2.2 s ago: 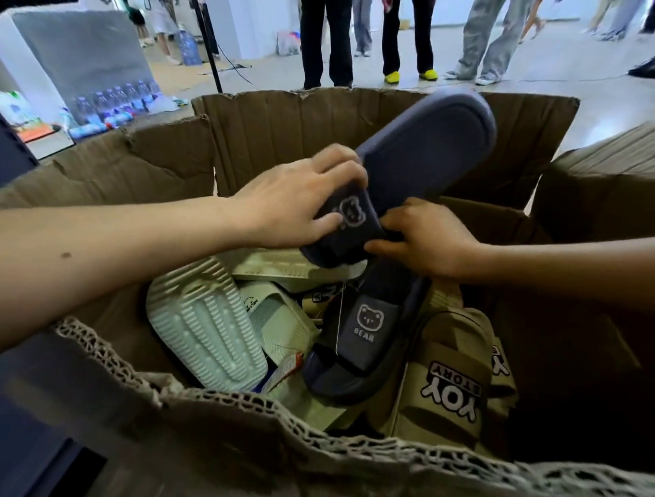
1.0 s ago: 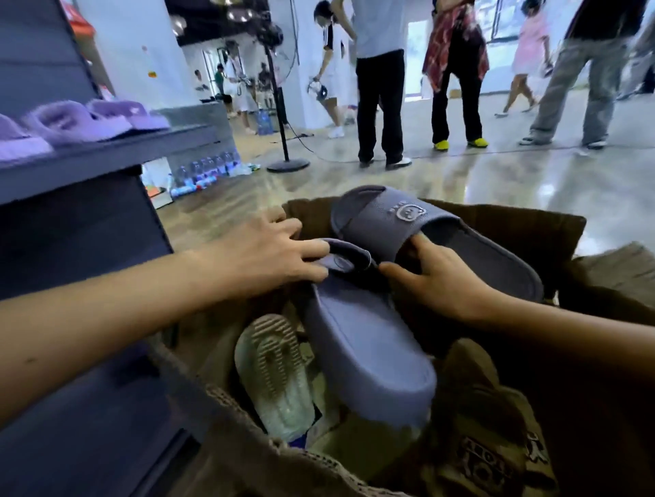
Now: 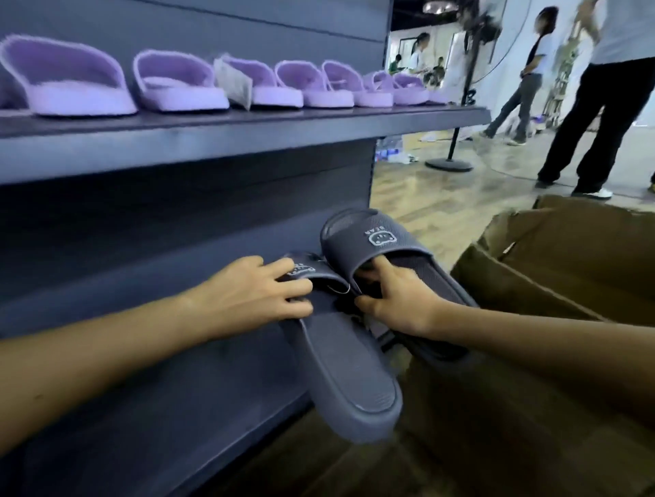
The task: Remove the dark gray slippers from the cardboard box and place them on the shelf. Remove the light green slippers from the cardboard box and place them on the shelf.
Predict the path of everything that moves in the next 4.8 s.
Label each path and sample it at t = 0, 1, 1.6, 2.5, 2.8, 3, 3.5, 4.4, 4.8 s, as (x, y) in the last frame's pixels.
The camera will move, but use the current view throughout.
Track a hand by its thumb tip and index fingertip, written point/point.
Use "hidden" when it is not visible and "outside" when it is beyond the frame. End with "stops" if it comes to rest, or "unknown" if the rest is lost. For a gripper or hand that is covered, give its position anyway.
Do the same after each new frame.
dark gray bear slipper: (399, 279) (307, 339) (330, 304) (325, 289) (325, 300) (335, 293) stops
dark gray bear slipper: (338, 346) (254, 365) (286, 321) (291, 306) (296, 316) (300, 311) stops
light green slipper: (593, 436) (593, 436) (593, 436) (593, 436) (593, 436) (593, 436) (593, 436) (593, 436) (583, 455)
left hand: (275, 281)/(284, 305) (282, 420)/(257, 371) (307, 359)/(296, 329) (294, 336)/(295, 313) (279, 293)/(281, 275) (308, 264)/(316, 253) (603, 243)/(630, 238) (652, 423)/outside (643, 470)/(621, 428)
right hand: (352, 297)/(360, 263) (283, 362)/(281, 332) (323, 340)/(317, 320) (327, 318)/(321, 299) (301, 286)/(296, 269) (333, 261)/(323, 248) (627, 308)/(586, 282) outside/(644, 414) outside

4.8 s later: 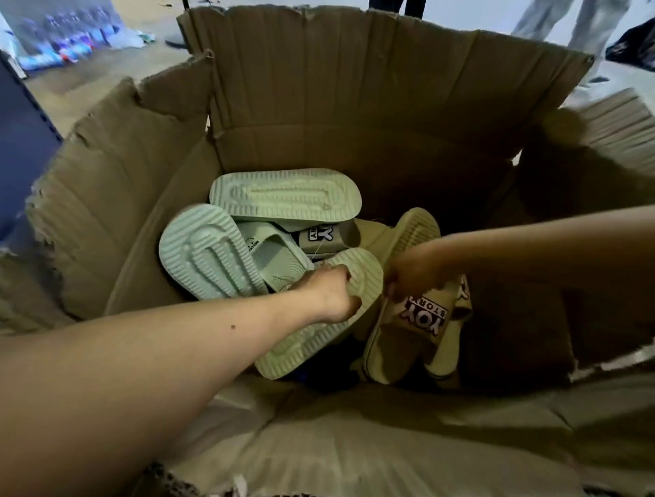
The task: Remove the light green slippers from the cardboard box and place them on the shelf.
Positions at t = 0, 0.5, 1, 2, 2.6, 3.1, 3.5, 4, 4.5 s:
light green slipper: (319, 316) (329, 304) (323, 305) (328, 241) (207, 190) (207, 185) (227, 163) (226, 116) outside
light green slipper: (287, 197) (287, 197) (287, 197) (287, 197) (287, 197) (307, 175) (301, 176) (307, 130) outside
left hand: (359, 297)/(347, 268) (355, 338)/(348, 306) (358, 352)/(346, 315) (340, 271)/(296, 209) (256, 161)/(226, 153) (255, 166)/(241, 155) (270, 152)/(255, 138) (266, 97)/(226, 96) outside
right hand: (388, 297)/(387, 294) (388, 299)/(402, 296) (364, 287)/(353, 259) (357, 177)/(357, 183) (354, 188)/(356, 194) (345, 142)/(334, 150) (311, 182)/(299, 179) (313, 138)/(319, 150) outside

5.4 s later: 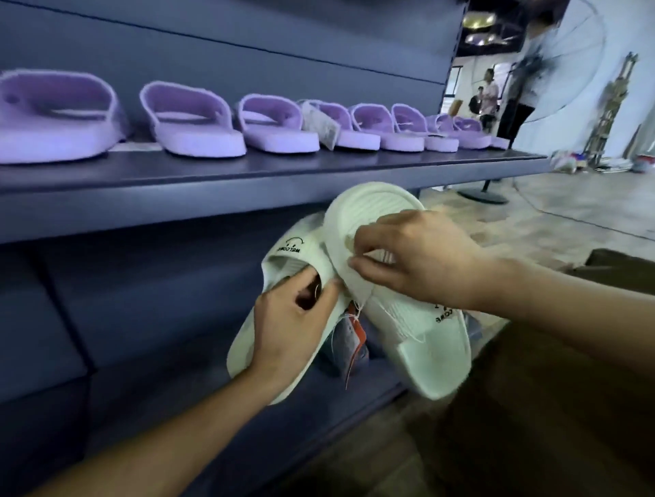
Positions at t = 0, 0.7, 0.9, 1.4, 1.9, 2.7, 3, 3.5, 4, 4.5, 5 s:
light green slipper: (289, 302) (193, 409) (179, 417) (200, 397) (241, 370) (243, 370) (244, 371) (226, 352) stops
light green slipper: (397, 289) (279, 395) (268, 421) (265, 400) (292, 364) (284, 343) (286, 344) (287, 336) stops
left hand: (339, 277)/(319, 309) (198, 378)/(201, 388) (195, 394)/(190, 386) (232, 414)/(235, 377) (265, 379)/(266, 358) (264, 368)/(267, 351) (266, 370)/(271, 355) (383, 341)/(396, 347) (625, 292)/(637, 307) outside/(653, 389) (580, 455)/(544, 421)
right hand: (352, 262)/(364, 261) (251, 339)/(254, 339) (229, 367)/(231, 357) (239, 396)/(253, 356) (279, 396)/(285, 370) (274, 372)/(268, 362) (275, 374)/(268, 358) (405, 330)/(394, 326) outside/(636, 343) outside (635, 454)/(600, 434)

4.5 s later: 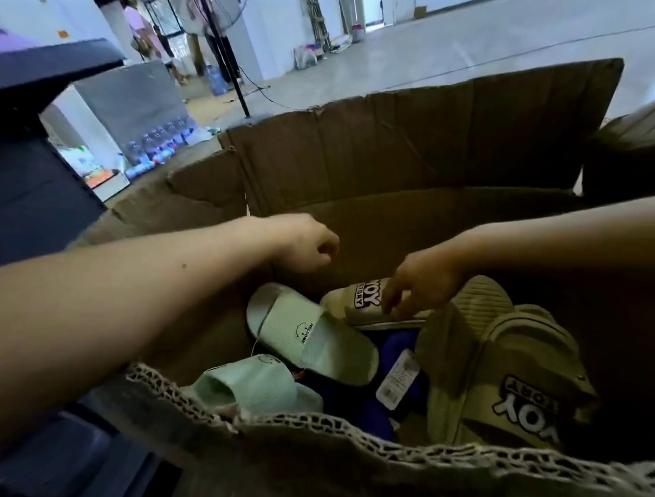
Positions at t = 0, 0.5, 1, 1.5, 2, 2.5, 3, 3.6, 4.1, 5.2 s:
light green slipper: (251, 389) (251, 389) (197, 475) (195, 379) (48, 138) hidden hidden hidden outside hidden
light green slipper: (312, 335) (312, 335) (303, 343) (328, 248) (356, 123) outside outside outside outside outside
left hand: (333, 258)/(340, 253) (313, 381)/(291, 356) (301, 436)/(288, 400) (301, 314)/(278, 314) (125, 147)/(221, 85) unknown
right hand: (391, 314)/(377, 309) (336, 348)/(321, 339) (295, 347)/(237, 328) (327, 258)/(253, 196) (377, 19)/outside unknown

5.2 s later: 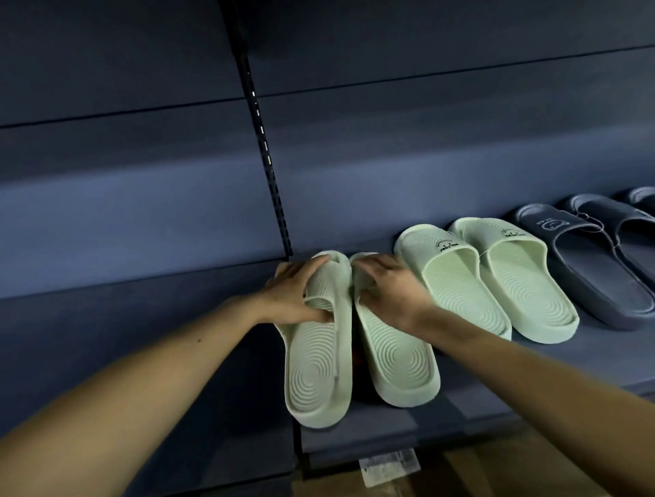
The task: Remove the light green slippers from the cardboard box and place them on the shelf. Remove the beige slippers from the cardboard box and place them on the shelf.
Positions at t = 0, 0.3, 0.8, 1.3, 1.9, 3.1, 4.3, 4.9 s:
light green slipper: (317, 336) (321, 339) (323, 337) (328, 336) (322, 316) hidden hidden hidden
light green slipper: (394, 330) (389, 328) (389, 328) (390, 328) (383, 307) hidden hidden hidden
left hand: (332, 316)/(330, 254) (338, 301)/(315, 261) (346, 309)/(333, 253) (331, 301)/(307, 264) (319, 277)/(305, 245) unknown
right hand: (356, 288)/(350, 257) (406, 290)/(392, 254) (399, 298)/(387, 258) (371, 315)/(363, 298) (370, 291)/(356, 249) unknown

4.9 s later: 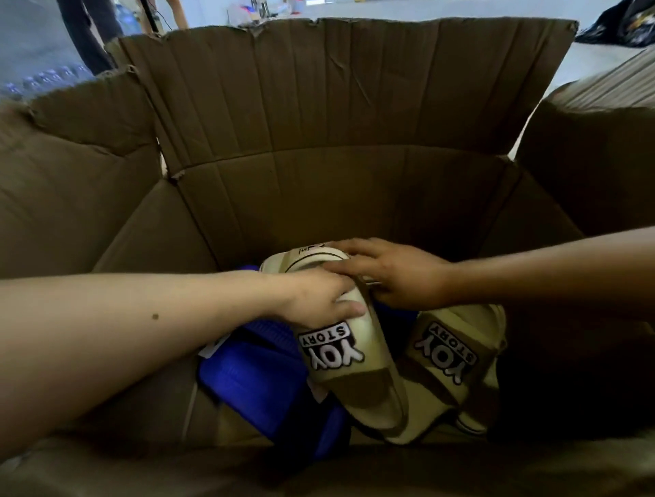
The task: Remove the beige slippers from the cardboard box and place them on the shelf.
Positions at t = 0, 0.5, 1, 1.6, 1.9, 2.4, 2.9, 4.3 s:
beige YOY STORY slipper: (343, 338) (326, 333) (312, 320) outside hidden hidden hidden hidden
beige YOY STORY slipper: (445, 364) (450, 363) (427, 330) outside hidden hidden hidden hidden
left hand: (368, 302)/(352, 302) (357, 364)/(347, 272) (339, 335)/(349, 240) outside unknown
right hand: (364, 289)/(316, 258) (439, 388)/(416, 311) (401, 350)/(364, 279) (318, 11)/outside unknown

